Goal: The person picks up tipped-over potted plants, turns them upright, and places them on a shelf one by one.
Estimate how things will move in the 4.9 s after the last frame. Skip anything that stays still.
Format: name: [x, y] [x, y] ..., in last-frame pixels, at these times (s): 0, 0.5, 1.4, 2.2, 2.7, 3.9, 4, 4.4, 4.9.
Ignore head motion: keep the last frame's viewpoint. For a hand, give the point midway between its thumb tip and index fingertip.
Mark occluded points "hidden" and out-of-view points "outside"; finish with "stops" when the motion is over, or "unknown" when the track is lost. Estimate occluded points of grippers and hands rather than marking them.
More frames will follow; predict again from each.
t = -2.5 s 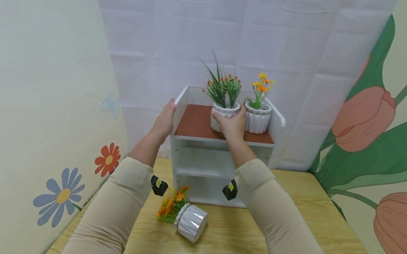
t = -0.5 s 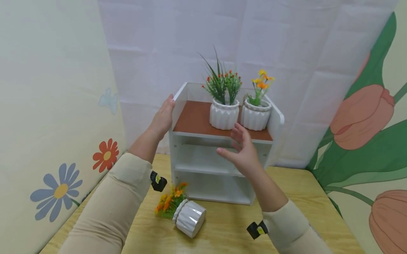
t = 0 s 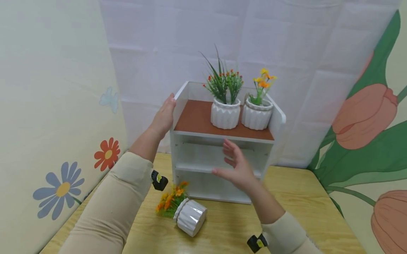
white pot with bushy yellow and orange flowers: [189, 215] [189, 215] [189, 215] [187, 215] [187, 215] [196, 212] [198, 212] [201, 213] [204, 215]
right hand: [212, 154] [199, 175] [178, 206] [175, 212] [175, 213] [190, 210] [191, 210] [195, 212] [199, 214]

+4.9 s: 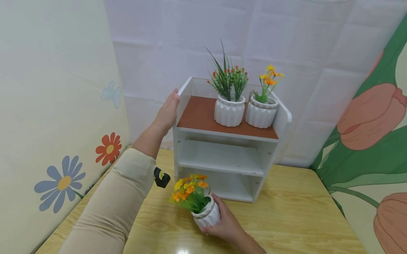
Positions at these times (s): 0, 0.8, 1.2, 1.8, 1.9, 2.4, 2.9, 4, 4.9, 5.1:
white pot with bushy yellow and orange flowers: [206, 212] [212, 217] [216, 219] [218, 221] [218, 221] [216, 222] [214, 219] [213, 201] [209, 174] [207, 164]
right hand: [200, 211] [206, 214] [210, 215] [212, 218] [212, 218] [211, 219] [210, 215] [209, 196] [205, 168] [203, 159]

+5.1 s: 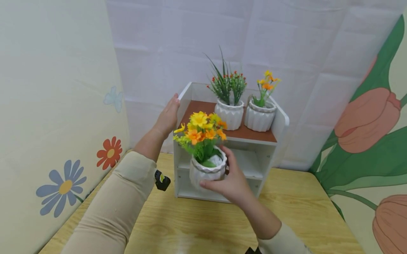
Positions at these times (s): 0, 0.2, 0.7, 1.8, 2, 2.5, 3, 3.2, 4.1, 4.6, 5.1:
white pot with bushy yellow and orange flowers: [207, 167] [207, 160] [203, 142] [199, 116] [199, 114] [199, 111] [197, 109] [196, 109] [196, 109] [196, 108] hidden
right hand: [204, 162] [203, 154] [199, 136] [195, 108] [194, 106] [194, 103] stops

